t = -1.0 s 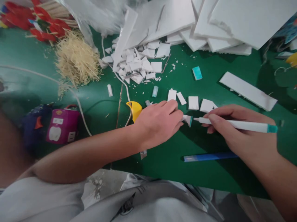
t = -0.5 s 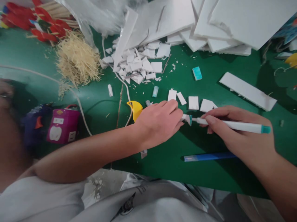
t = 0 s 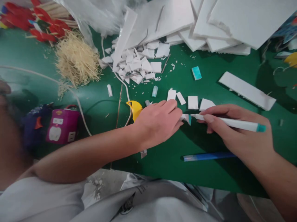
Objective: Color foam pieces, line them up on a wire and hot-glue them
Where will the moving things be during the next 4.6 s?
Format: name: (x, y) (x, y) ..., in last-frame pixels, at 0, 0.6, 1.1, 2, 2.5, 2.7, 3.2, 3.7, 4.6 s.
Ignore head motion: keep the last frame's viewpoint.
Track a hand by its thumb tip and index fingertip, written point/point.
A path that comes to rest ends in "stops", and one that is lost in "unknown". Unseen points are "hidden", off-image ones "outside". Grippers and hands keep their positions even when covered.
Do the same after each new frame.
white marker with teal end: (228, 122) (230, 125) (231, 127) (231, 124) (232, 123) (234, 125) (234, 126) (234, 122) (230, 126)
right hand: (203, 115)/(201, 120) (207, 115)/(202, 122) (202, 118)/(201, 124) (205, 114)/(203, 119) (206, 114)/(205, 120) (208, 114)/(206, 124) (206, 116)/(205, 125) (206, 112)/(205, 118) (200, 117)/(200, 124)

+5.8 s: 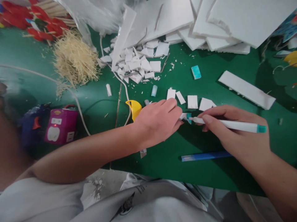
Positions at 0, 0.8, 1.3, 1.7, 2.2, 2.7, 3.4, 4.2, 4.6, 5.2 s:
white marker with teal end: (228, 125) (226, 125) (223, 123) (224, 125) (224, 124) (222, 124) (222, 123) (224, 121) (230, 122) (234, 121)
left hand: (180, 119)/(175, 115) (179, 118)/(174, 116) (180, 119)/(175, 116) (180, 119)/(175, 116) (179, 119)/(174, 116) (179, 119)/(174, 115) (179, 118)/(174, 116) (179, 118)/(174, 116) (180, 118)/(175, 116) (183, 120)/(185, 102)
right hand: (200, 114)/(199, 120) (199, 116)/(198, 122) (197, 113)/(196, 119) (198, 114)/(198, 121) (196, 114)/(197, 121) (196, 115)/(196, 120) (196, 115)/(196, 120) (198, 111)/(197, 116) (202, 110)/(201, 118) (205, 108)/(205, 115)

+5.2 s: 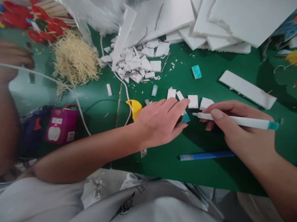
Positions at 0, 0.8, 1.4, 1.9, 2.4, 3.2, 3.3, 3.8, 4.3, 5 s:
white marker with teal end: (235, 120) (236, 121) (235, 122) (231, 122) (226, 122) (226, 124) (227, 123) (227, 124) (227, 122) (226, 120)
white foam rectangle with ragged end: (172, 94) (172, 94) (172, 94) (179, 94) stops
left hand: (183, 120)/(185, 102) (178, 120)/(187, 104) (178, 118)/(184, 101) (177, 114)/(185, 101) stops
right hand: (206, 108)/(205, 114) (205, 107)/(205, 115) (206, 110)/(204, 115) (204, 112)/(202, 116) (197, 115)/(197, 117) (198, 115)/(197, 122) (200, 113)/(198, 118) (200, 114)/(198, 119) (202, 112)/(199, 116) (201, 109)/(199, 114)

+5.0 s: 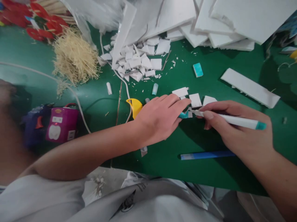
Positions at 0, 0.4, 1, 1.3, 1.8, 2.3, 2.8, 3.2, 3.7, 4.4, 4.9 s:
white marker with teal end: (228, 119) (229, 120) (230, 120) (231, 122) (232, 120) (232, 122) (230, 119) (232, 120) (233, 120) (235, 118) (236, 120)
right hand: (202, 108)/(200, 113) (202, 109)/(200, 116) (203, 109)/(200, 115) (202, 112)/(202, 121) (203, 110)/(202, 114) (202, 110)/(202, 119) (204, 110)/(202, 116) (204, 109)/(203, 117) (203, 108)/(202, 118) (204, 107)/(203, 111) (205, 109)/(204, 116)

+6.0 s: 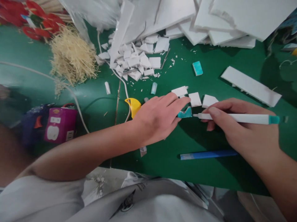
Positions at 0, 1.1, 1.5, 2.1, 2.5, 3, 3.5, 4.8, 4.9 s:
white marker with teal end: (236, 118) (237, 117) (234, 118) (233, 117) (237, 120) (237, 120) (236, 120) (229, 123) (227, 122)
left hand: (176, 114)/(185, 102) (176, 114)/(185, 101) (177, 114)/(185, 101) (176, 114)/(186, 101) (176, 114)/(186, 101) (182, 119)/(186, 97) (178, 115)/(188, 96) (178, 116)/(190, 98) (178, 115)/(189, 98)
right hand: (206, 107)/(205, 115) (204, 105)/(205, 113) (207, 106)/(205, 114) (204, 107)/(203, 111) (207, 109)/(204, 118) (206, 108)/(204, 115) (205, 108)/(204, 116) (200, 114)/(198, 121) (200, 112)/(197, 118)

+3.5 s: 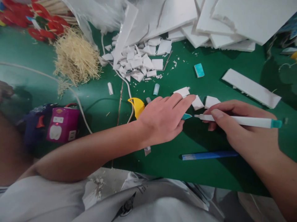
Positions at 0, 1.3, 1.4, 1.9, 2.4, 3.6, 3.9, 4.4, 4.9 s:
white marker with teal end: (238, 120) (231, 123) (229, 122) (228, 122) stops
right hand: (208, 109)/(206, 117) (202, 114)/(200, 121) (203, 112)/(199, 118) (200, 113)/(196, 117) (202, 113)/(198, 117) (203, 112)/(198, 116) (199, 115)/(196, 117) stops

